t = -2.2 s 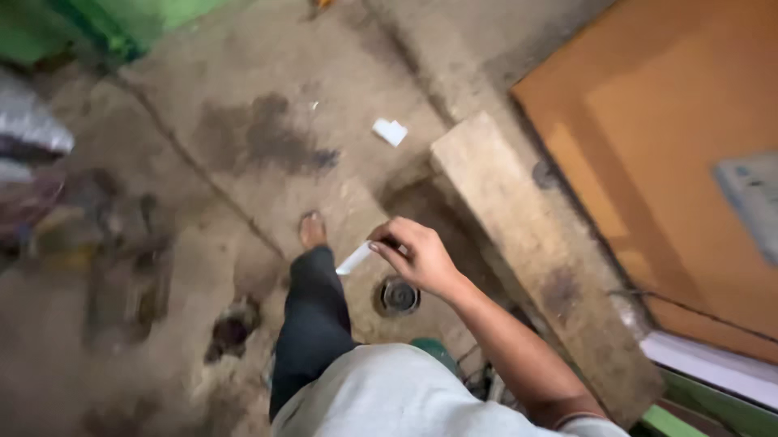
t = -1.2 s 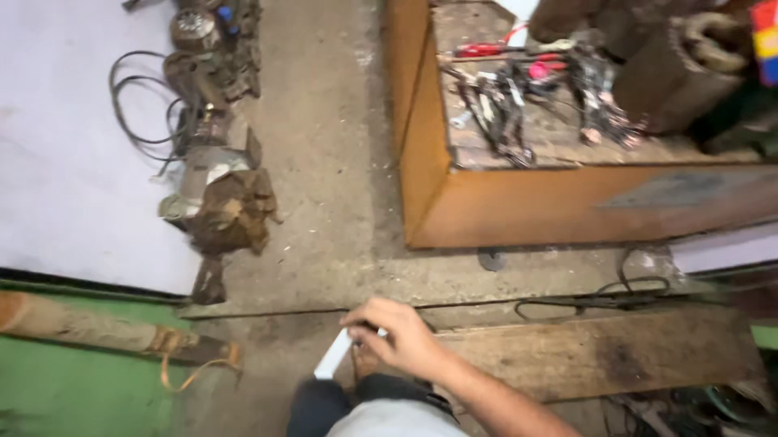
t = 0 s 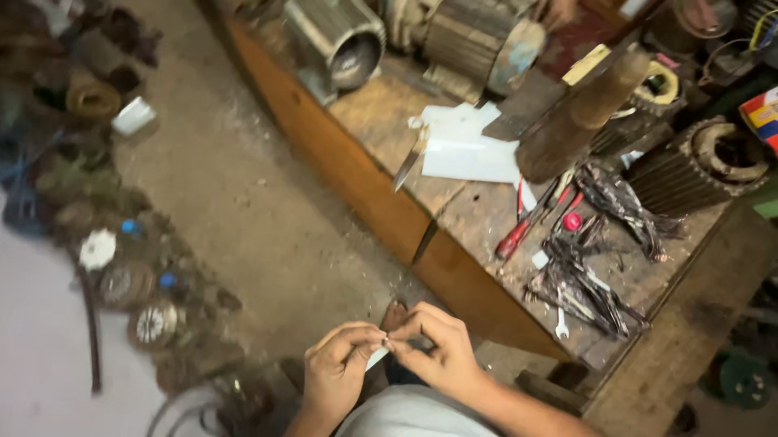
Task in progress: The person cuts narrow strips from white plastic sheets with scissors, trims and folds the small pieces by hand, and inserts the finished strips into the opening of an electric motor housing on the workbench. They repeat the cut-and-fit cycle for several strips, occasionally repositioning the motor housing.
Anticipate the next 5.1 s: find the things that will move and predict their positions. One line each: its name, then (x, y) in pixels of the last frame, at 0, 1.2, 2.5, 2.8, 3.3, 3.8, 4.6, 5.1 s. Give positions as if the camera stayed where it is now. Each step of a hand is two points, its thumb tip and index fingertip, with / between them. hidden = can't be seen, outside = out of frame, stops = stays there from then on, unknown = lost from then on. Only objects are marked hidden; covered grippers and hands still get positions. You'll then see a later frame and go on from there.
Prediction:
narrow white plastic strip: (378, 354) (359, 125) (381, 143) (380, 144) (380, 143) (381, 151) (384, 148) (379, 136)
brass-handled scissors: (413, 155) (413, 155) (424, 160) (409, 190) (398, 198) (409, 203) (413, 191) (427, 188)
left hand: (375, 338)/(374, 332) (351, 135)/(357, 115) (368, 167)/(386, 161) (367, 167)/(385, 162) (364, 167)/(384, 163) (369, 175)/(388, 168) (376, 172)/(391, 166) (388, 159)/(404, 159)
right hand: (393, 348)/(399, 338) (378, 122)/(386, 117) (420, 162)/(443, 153) (400, 163)/(412, 168) (394, 176)/(403, 173) (401, 177)/(410, 175) (401, 169)/(408, 167) (416, 159)/(418, 169)

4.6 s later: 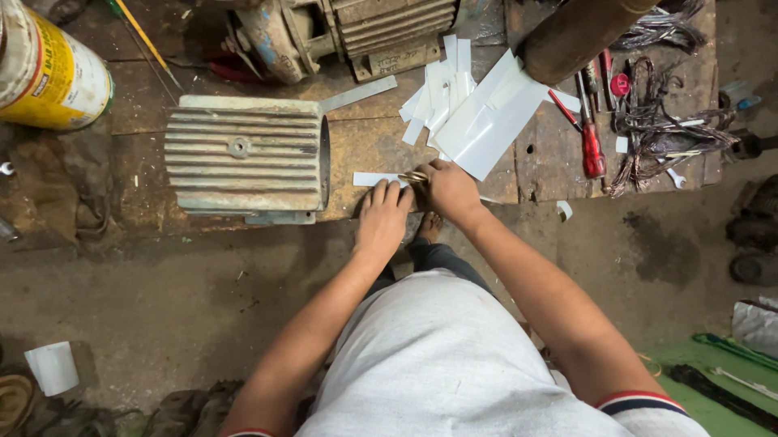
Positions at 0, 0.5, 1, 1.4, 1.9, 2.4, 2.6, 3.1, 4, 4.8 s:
narrow white plastic strip: (381, 180) (374, 180) (436, 175) (379, 176) (391, 183) (369, 194) (400, 176) (364, 172) (315, 154) hidden
brass-handled scissors: (445, 186) (454, 172) (481, 183) (456, 174) (458, 204) (437, 160) (429, 163) (441, 164) stops
empty ribbed motor housing: (246, 158) (246, 158) (246, 158) (246, 158) (246, 158) (246, 158) (246, 158) (246, 158) (246, 158) (261, 155)
left hand: (401, 208)/(406, 188) (409, 192)/(423, 176) (431, 181)/(425, 167) (415, 185)/(416, 181) (410, 219)/(413, 195) (412, 194)/(419, 181) (393, 177)/(394, 162) (329, 184)/(323, 174) (259, 279)/(242, 271) (203, 235)/(191, 229)
right hand: (419, 183)/(419, 171) (425, 161)/(427, 164) (444, 177)/(453, 173) (444, 172)/(451, 158) (428, 193)/(430, 182) (433, 158)/(445, 143) (420, 177)/(425, 148) (365, 181)/(361, 163) (326, 169)/(325, 154) (343, 150)/(334, 140)

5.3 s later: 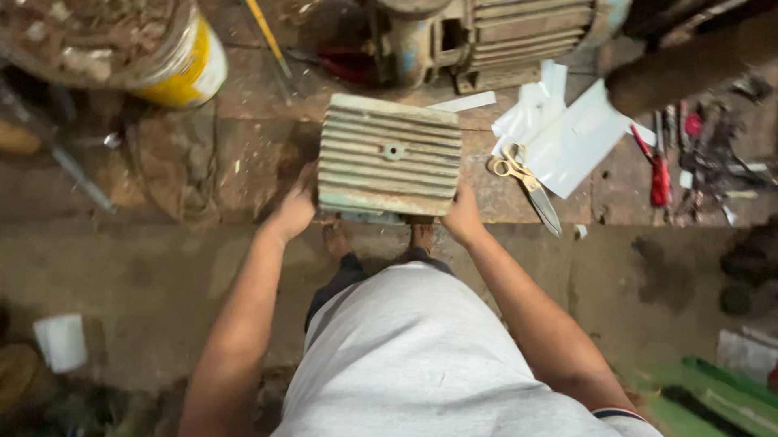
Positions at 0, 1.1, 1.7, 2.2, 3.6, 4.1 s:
narrow white plastic strip: hidden (465, 152) (477, 226) (499, 223) (477, 235) (484, 233)
left hand: (325, 176)/(331, 155) (294, 235)/(296, 222) (500, 240)/(500, 227) (510, 237)/(514, 230) (490, 263)/(483, 236) (488, 247)/(490, 236)
right hand: (425, 193)/(425, 179) (446, 209)/(458, 188) (521, 244)/(523, 235) (542, 253)/(543, 242) (505, 252)/(507, 244) (513, 257)/(514, 246)

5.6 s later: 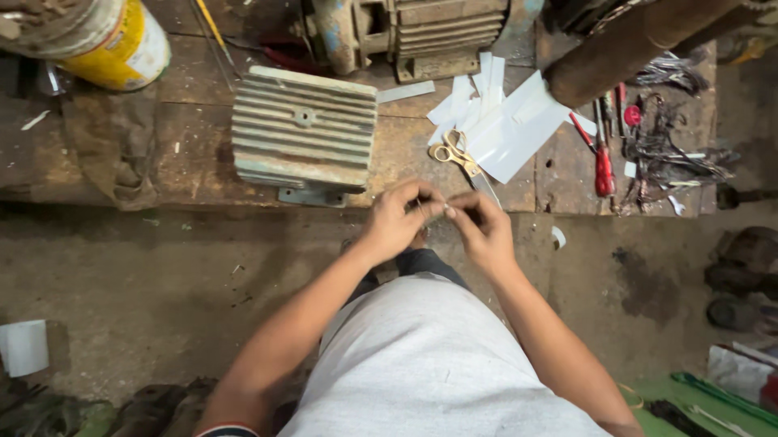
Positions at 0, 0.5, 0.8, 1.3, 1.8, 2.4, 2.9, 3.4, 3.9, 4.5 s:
narrow white plastic strip: (445, 208) (405, 182) (407, 184) (406, 185) (406, 183) (444, 209) (455, 180) (405, 183) stops
brass-handled scissors: (469, 168) (475, 183) (470, 205) (473, 192) (473, 196) (476, 198) (482, 199) (462, 213) (466, 203) (462, 176)
left hand: (437, 207)/(434, 200) (421, 208)/(428, 194) (423, 218)/(431, 190) (422, 216)/(430, 190) (424, 218)/(430, 199) (445, 246)/(446, 239) (438, 183)/(438, 175) (419, 218)/(425, 199) (417, 222)/(426, 197) (426, 207)/(433, 198)
right hand: (448, 211)/(451, 207) (460, 174)/(465, 163) (454, 197)/(452, 184) (442, 187)/(442, 168) (452, 190)/(448, 179) (451, 186)/(450, 181) (458, 184)/(462, 177) (437, 203)/(444, 194) (439, 192)/(444, 182) (446, 173)/(453, 162)

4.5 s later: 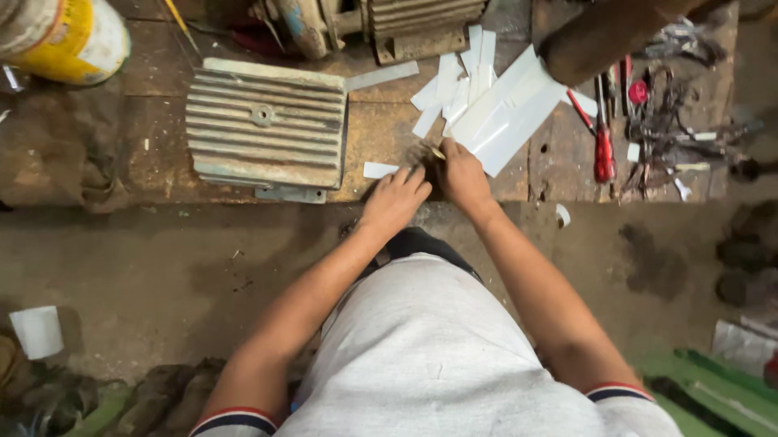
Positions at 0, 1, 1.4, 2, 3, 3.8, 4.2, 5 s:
narrow white plastic strip: (388, 171) (369, 164) (331, 163) hidden (326, 160) hidden hidden (344, 202)
brass-handled scissors: (452, 163) (440, 155) (440, 155) (440, 155) (440, 155) (440, 155) (440, 155) (428, 147)
empty ribbed motor housing: (266, 126) (266, 126) (266, 126) (266, 126) (266, 126) (260, 135) (251, 139) (264, 123)
left hand: (414, 196)/(422, 186) (344, 213)/(332, 196) (309, 258)/(299, 247) (316, 255)/(305, 245) (229, 226)/(217, 217) (168, 155)/(177, 139) (164, 160)/(155, 148) (343, 219)/(337, 206)
right hand: (436, 159)/(443, 147) (364, 178)/(355, 150) (321, 168)/(316, 157) (309, 165)/(314, 155) (320, 172)/(322, 156) (343, 181)/(319, 165) (315, 170)/(313, 146) (413, 181)/(418, 151)

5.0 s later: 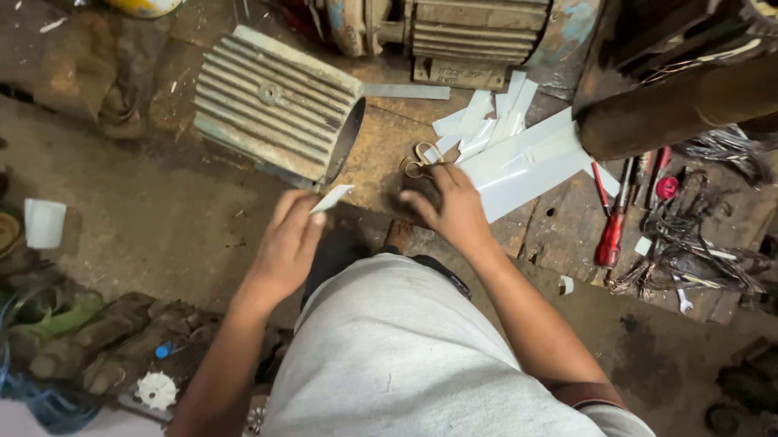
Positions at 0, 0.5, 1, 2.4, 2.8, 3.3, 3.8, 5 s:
narrow white plastic strip: (331, 199) (276, 187) (301, 141) (256, 91) (293, 114) (319, 122) (296, 195) (283, 81)
brass-handled scissors: (435, 174) (457, 177) (406, 203) (359, 236) (366, 242) (369, 235) (397, 214) (364, 231)
left hand: (323, 215)/(323, 201) (284, 210)/(286, 199) (298, 181)/(294, 147) (268, 168)/(247, 105) (300, 181)/(268, 96) (315, 188)/(304, 120) (279, 159)/(302, 148) (262, 131)/(263, 86)
right hand: (408, 201)/(423, 174) (442, 189)/(451, 179) (415, 232)/(410, 224) (303, 306)/(338, 293) (310, 310)/(342, 294) (310, 302)/(346, 287) (350, 286)/(359, 256) (308, 304)/(333, 271)

